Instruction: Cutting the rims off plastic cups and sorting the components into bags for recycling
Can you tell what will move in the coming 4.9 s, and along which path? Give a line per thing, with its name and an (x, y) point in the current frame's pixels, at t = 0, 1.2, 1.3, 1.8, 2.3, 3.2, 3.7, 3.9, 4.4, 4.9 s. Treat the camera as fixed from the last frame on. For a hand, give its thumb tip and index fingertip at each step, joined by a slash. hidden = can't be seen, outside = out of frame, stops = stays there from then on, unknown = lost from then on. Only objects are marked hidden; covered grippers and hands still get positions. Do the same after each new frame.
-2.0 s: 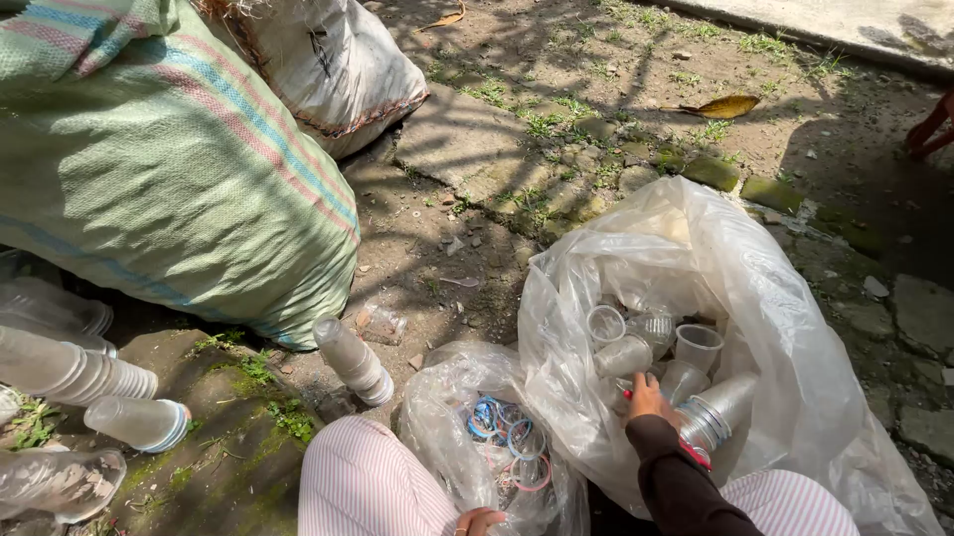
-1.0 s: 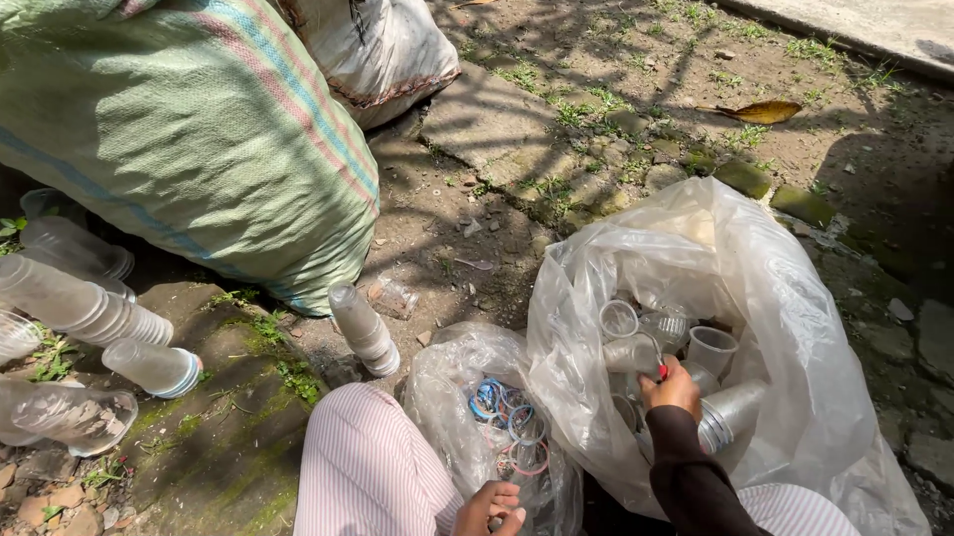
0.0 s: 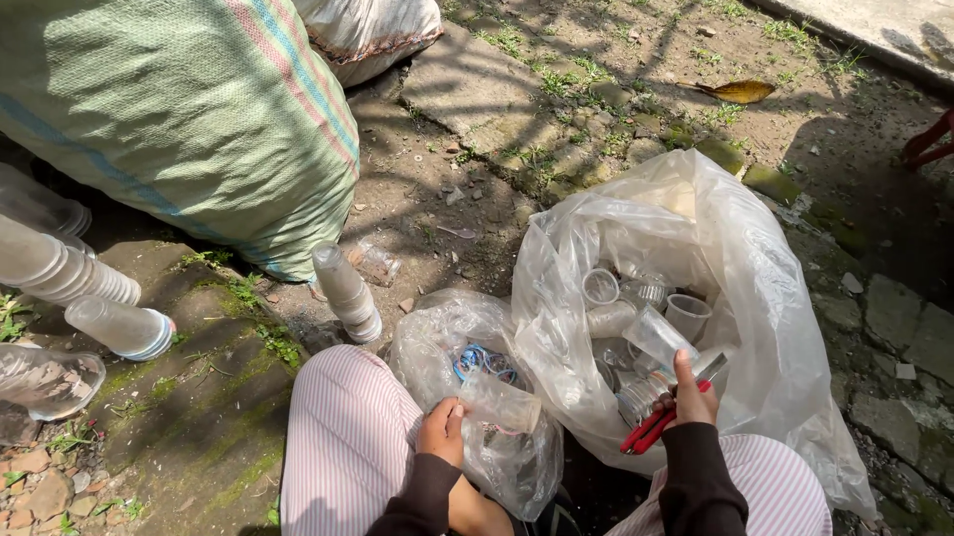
red utility knife: (659, 420) (562, 451) (565, 454) (564, 457) (567, 443) (558, 444) (555, 449) (551, 448) (547, 454) (552, 435)
clear plastic cup: (499, 402) (498, 452) (497, 454) (482, 409) (492, 411) (481, 414) (479, 414) (480, 413) (481, 417) (498, 428)
left hand: (458, 413)/(461, 406) (489, 424)/(486, 430) (492, 430)/(488, 436) (487, 434)/(488, 427) (494, 444)/(503, 431) (485, 431)/(496, 427) (484, 432)/(498, 426) (484, 426)/(494, 421) (490, 427)/(497, 419) (498, 441)/(509, 436)
right hand: (686, 351)/(683, 373) (532, 441)/(543, 441) (529, 443)/(543, 441) (525, 440)/(539, 436) (529, 421)/(544, 419) (521, 425)/(534, 423) (518, 428)/(530, 424) (517, 426)/(527, 427) (514, 431)/(524, 434) (529, 408)/(535, 427)

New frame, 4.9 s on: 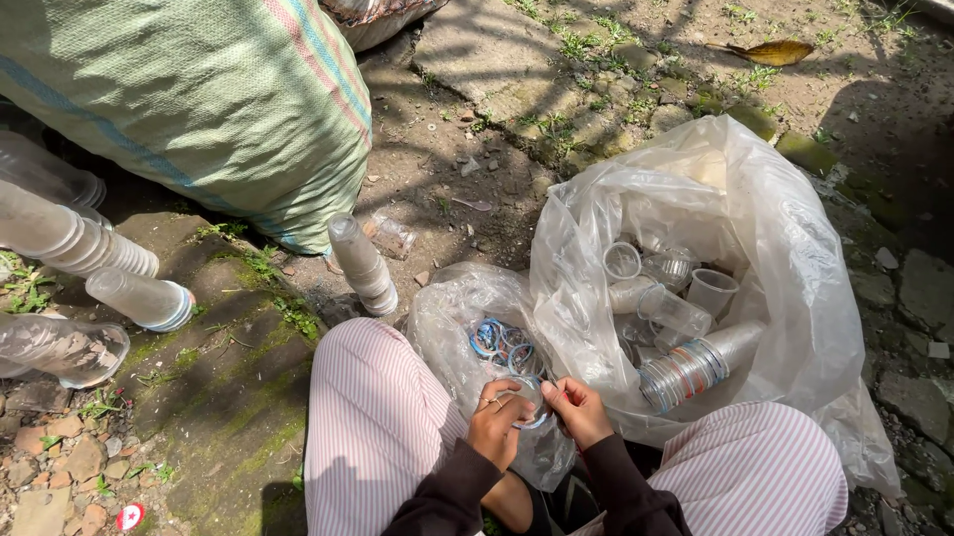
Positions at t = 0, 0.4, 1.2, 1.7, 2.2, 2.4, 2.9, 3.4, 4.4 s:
red utility knife: (574, 414) (574, 413) (593, 424) (569, 434) (583, 428) (580, 424) (565, 423) stops
clear plastic cup: (520, 406) (502, 389) (492, 393) (499, 392) (506, 394) (508, 396) (512, 415) (515, 415) (512, 424)
left hand: (520, 420)/(531, 414) (520, 406)/(519, 403) (497, 409)/(511, 407) (504, 408)/(515, 407) (515, 416)/(525, 405) (490, 410)/(484, 368) (512, 403)/(514, 398) (512, 400)/(510, 399) (520, 403)/(521, 404)
right hand: (550, 387)/(556, 406) (555, 397)/(550, 404) (561, 397)/(575, 397) (537, 421)/(548, 415) (545, 412)/(544, 376) (555, 409)/(538, 388) (543, 418)/(533, 401) (543, 416)/(537, 399) (553, 413)/(531, 393)

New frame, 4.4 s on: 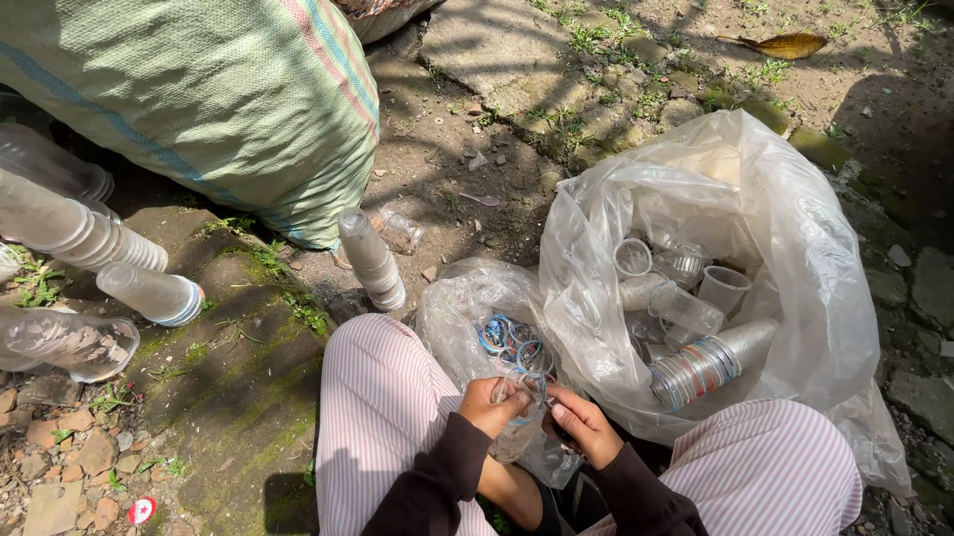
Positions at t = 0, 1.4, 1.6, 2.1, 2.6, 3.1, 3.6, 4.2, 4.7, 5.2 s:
red utility knife: (569, 418) (559, 416) (561, 416) (561, 417) (575, 397) (586, 390) (576, 410) (560, 418) (554, 424) (562, 427)
clear plastic cup: (516, 421) (510, 406) (512, 404) (516, 409) (520, 437) (518, 401) (513, 400) (503, 410) (502, 413) (498, 417)
left hand: (524, 400)/(525, 402) (509, 399)/(515, 398) (513, 398)/(517, 398) (518, 403)/(520, 400) (514, 405)/(524, 393) (534, 427)/(519, 392) (527, 418)/(503, 373) (525, 407)/(514, 383) (511, 414)/(512, 405) (508, 408)/(511, 411)
right hand: (557, 411)/(536, 390) (547, 405)/(528, 389) (543, 412)/(528, 384) (542, 410)/(532, 385) (547, 393)/(542, 371) (564, 375)/(560, 380) (558, 404)/(562, 398) (543, 414)/(526, 389) (538, 420)/(524, 390) (538, 423)/(537, 390)

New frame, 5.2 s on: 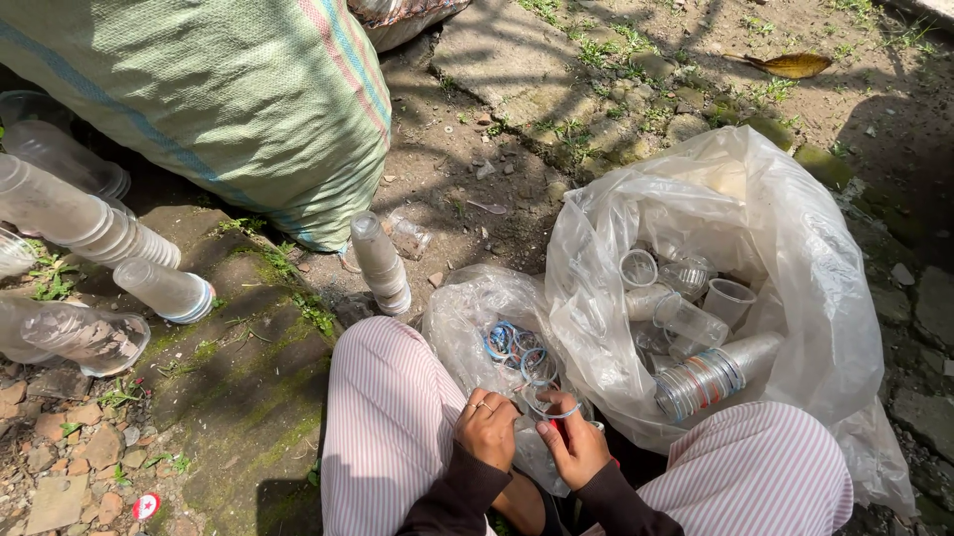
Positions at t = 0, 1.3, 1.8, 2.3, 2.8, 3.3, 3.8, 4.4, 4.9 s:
red utility knife: (566, 433) (587, 433) (590, 436) (583, 439) (582, 438) (576, 438) (559, 437) (557, 434) (562, 426)
thin whitish plastic cup rim: (553, 402) (541, 404) (545, 400) (538, 399) (538, 401) (534, 401) (536, 416) (537, 417) (544, 413)
left hand: (513, 413)/(517, 416) (505, 410)/(511, 409) (507, 411)/(511, 409) (516, 418)/(522, 418) (517, 419)/(522, 423) (511, 409)/(517, 405) (501, 410)/(502, 403) (518, 413)/(514, 415) (526, 414)/(519, 411)
right hand: (542, 429)/(542, 396) (549, 423)/(558, 402) (552, 417)/(568, 388) (550, 422)/(544, 384) (548, 420)/(533, 384) (545, 428)/(540, 386) (536, 430)/(540, 400) (542, 423)/(531, 395) (543, 415)/(533, 386)

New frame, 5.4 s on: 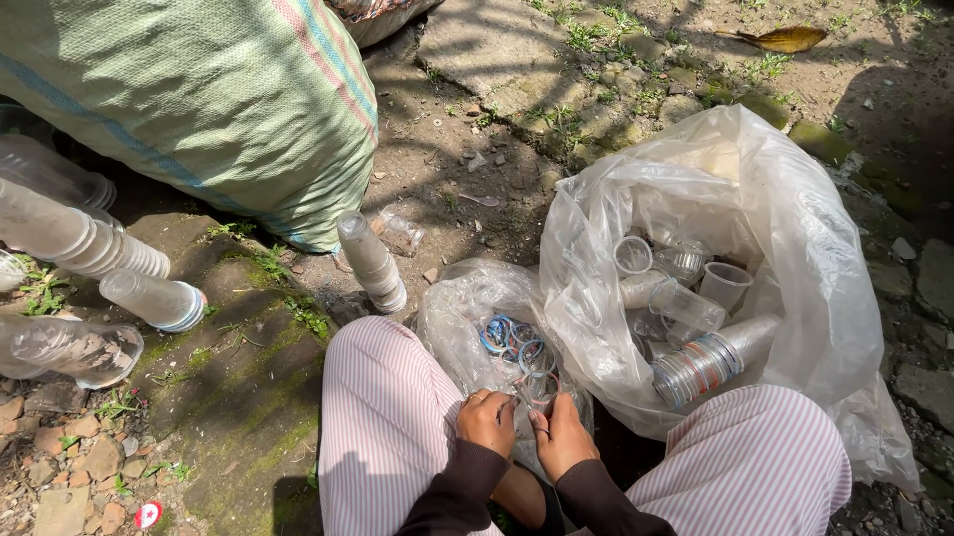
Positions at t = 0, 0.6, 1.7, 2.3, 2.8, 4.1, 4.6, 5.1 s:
red utility knife: (559, 426) (562, 425) (567, 443) (569, 405) (575, 435) (598, 402) (606, 404) (686, 379)
clear plastic cup: (504, 415) (509, 414) (508, 413) (492, 402) (485, 393) (352, 234) (371, 241) (361, 243)
thin whitish plastic cup rim: (537, 414) (539, 412) (537, 419) (543, 394) hidden hidden hidden hidden
left hand: (509, 407)/(510, 402) (516, 408)/(519, 408) (506, 406)/(507, 400) (481, 389)/(474, 391) (478, 382)/(475, 379) (357, 215)/(349, 184) (394, 241)/(363, 204) (506, 422)/(497, 403)
right hand: (536, 416)/(555, 415) (542, 413)/(555, 407) (535, 416)/(554, 412) (551, 393)/(576, 397) (547, 398)/(559, 403) (585, 390)/(582, 380) (589, 384)/(586, 380) (693, 349)/(702, 367)

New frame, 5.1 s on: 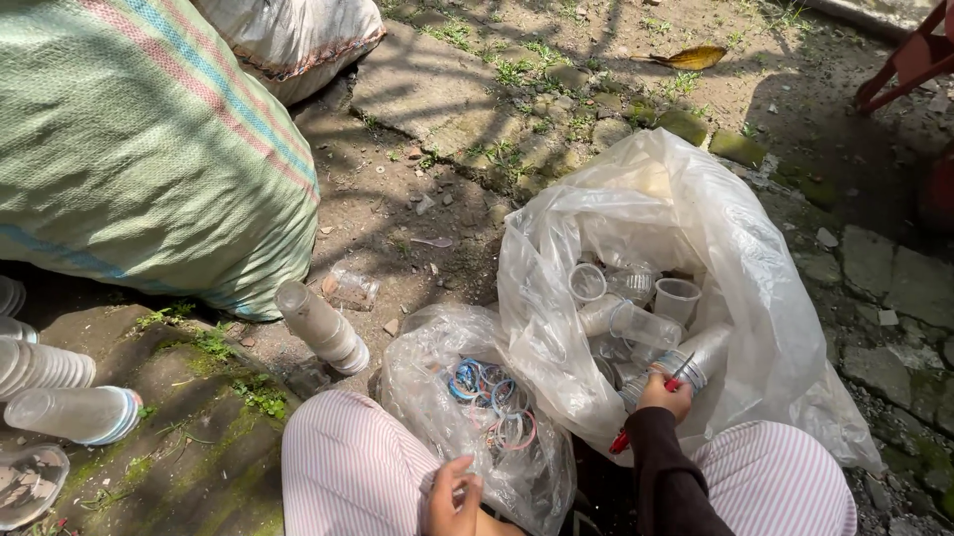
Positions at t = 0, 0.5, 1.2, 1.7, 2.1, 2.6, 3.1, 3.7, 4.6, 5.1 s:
red utility knife: (654, 400) (661, 352) (552, 482) (549, 495) (549, 500) (547, 500) (549, 497) (569, 478) (561, 492) (557, 493)
clear plastic cup: (647, 328) (634, 333) (491, 451) (492, 472) (487, 466) (482, 463) (473, 449) (484, 445) (479, 462) (480, 460)
left hand: (480, 482)/(469, 461) (521, 522)/(510, 502) (472, 457)/(475, 448) (473, 453)/(477, 452) (474, 457)/(473, 452) (474, 464)/(473, 466) (473, 463)/(476, 449) (473, 476)/(483, 470) (488, 478)/(487, 474) (498, 487)/(491, 491)
right hand: (656, 369)/(668, 386) (639, 354)/(673, 343) (515, 492)/(546, 448) (519, 489)/(520, 468) (519, 495)/(517, 474) (518, 491)/(517, 472) (517, 493)/(517, 472) (539, 468)/(543, 448) (523, 498)/(518, 477) (522, 482)/(525, 462)

